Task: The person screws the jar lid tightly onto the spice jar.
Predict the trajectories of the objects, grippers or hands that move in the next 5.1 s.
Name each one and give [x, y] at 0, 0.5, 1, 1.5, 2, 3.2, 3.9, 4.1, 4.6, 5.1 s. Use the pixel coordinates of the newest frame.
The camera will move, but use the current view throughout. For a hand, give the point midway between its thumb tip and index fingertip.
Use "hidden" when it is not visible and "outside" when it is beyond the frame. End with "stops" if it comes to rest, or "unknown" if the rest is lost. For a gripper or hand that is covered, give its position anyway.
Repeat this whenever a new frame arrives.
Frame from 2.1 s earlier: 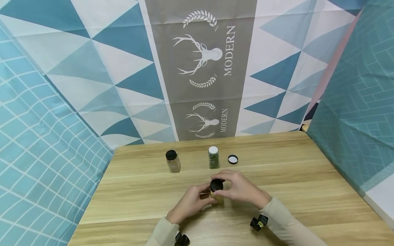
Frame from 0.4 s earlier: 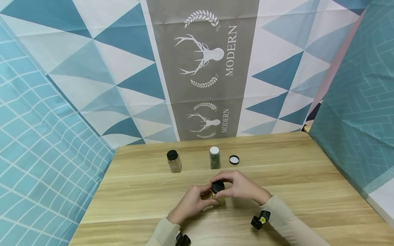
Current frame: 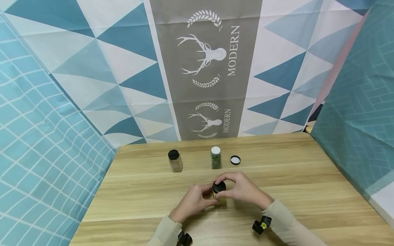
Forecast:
yellow spice jar: [219, 196] [220, 195] [219, 196] [219, 195] [216, 193] [204, 182] [198, 175] [197, 174] [196, 171] [196, 168]
black jar lid: [219, 187] [219, 186] [219, 187] [219, 186] [216, 183] [203, 173] [197, 166] [196, 165] [195, 162] [195, 159]
left hand: [217, 196] [218, 196] [218, 196] [218, 196] [215, 193] [202, 180] [194, 173] [193, 172] [192, 170] [192, 167]
right hand: [211, 192] [214, 191] [213, 195] [214, 196] [212, 194] [199, 184] [194, 176] [194, 175] [193, 171] [192, 168]

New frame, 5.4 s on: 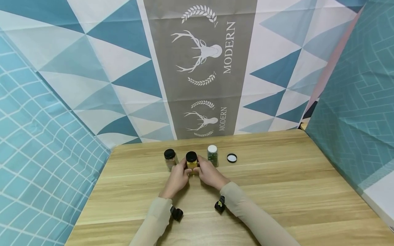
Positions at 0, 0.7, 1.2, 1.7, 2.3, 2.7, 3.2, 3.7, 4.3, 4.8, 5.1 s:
left hand: [188, 164] [186, 161] [185, 159] [183, 165] [183, 179] [186, 188] [203, 183] [209, 169] [208, 165] [206, 160] [205, 157]
right hand: [189, 163] [187, 160] [188, 158] [192, 164] [206, 182] [225, 184] [234, 186] [236, 178] [237, 164] [241, 157] [240, 156]

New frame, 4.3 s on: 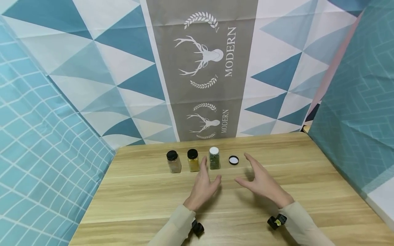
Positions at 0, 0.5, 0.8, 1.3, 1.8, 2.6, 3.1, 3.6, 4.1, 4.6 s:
green herb jar with white top: [214, 159] [214, 159] [214, 159] [214, 159] [214, 158] [214, 157] [214, 158] [214, 163] [213, 173] [214, 179]
left hand: [209, 167] [207, 161] [207, 159] [208, 156] [209, 156] [210, 157] [210, 160] [210, 166] [209, 175] [209, 182]
right hand: [238, 166] [243, 159] [241, 158] [233, 157] [219, 155] [211, 155] [211, 158] [210, 164] [208, 174] [209, 182]

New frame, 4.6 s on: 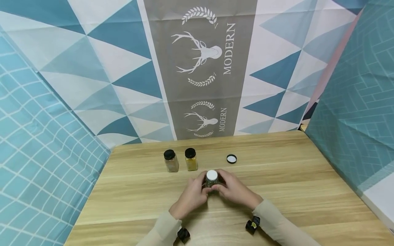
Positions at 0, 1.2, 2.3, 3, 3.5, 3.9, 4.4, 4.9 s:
green herb jar with white top: [212, 179] [213, 183] [213, 185] stops
left hand: [207, 182] [208, 185] [209, 189] [213, 189] stops
right hand: [207, 182] [208, 185] [209, 189] stops

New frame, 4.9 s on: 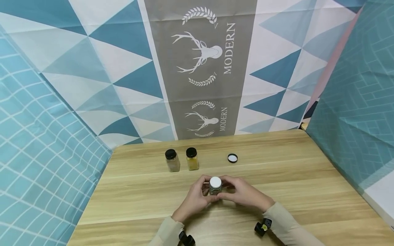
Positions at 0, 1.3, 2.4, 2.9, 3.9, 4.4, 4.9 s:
black lid with white liner: [233, 158] [233, 158] [233, 158] [232, 158] [234, 161] [237, 165] [240, 166]
right hand: [212, 190] [224, 159] [228, 156] [227, 157] [229, 162] [232, 167] [235, 168]

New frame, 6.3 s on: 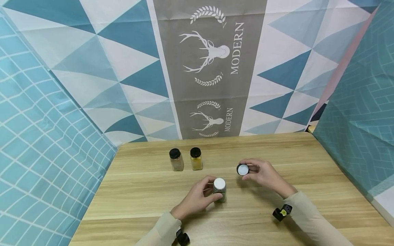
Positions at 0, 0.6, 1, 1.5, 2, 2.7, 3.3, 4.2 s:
black lid with white liner: [243, 169] [238, 173] [233, 176] [232, 178] [232, 178] [231, 178] [230, 179] [223, 181]
right hand: [238, 172] [233, 176] [228, 179] [227, 181] [227, 181] [226, 181] [225, 182] [217, 185]

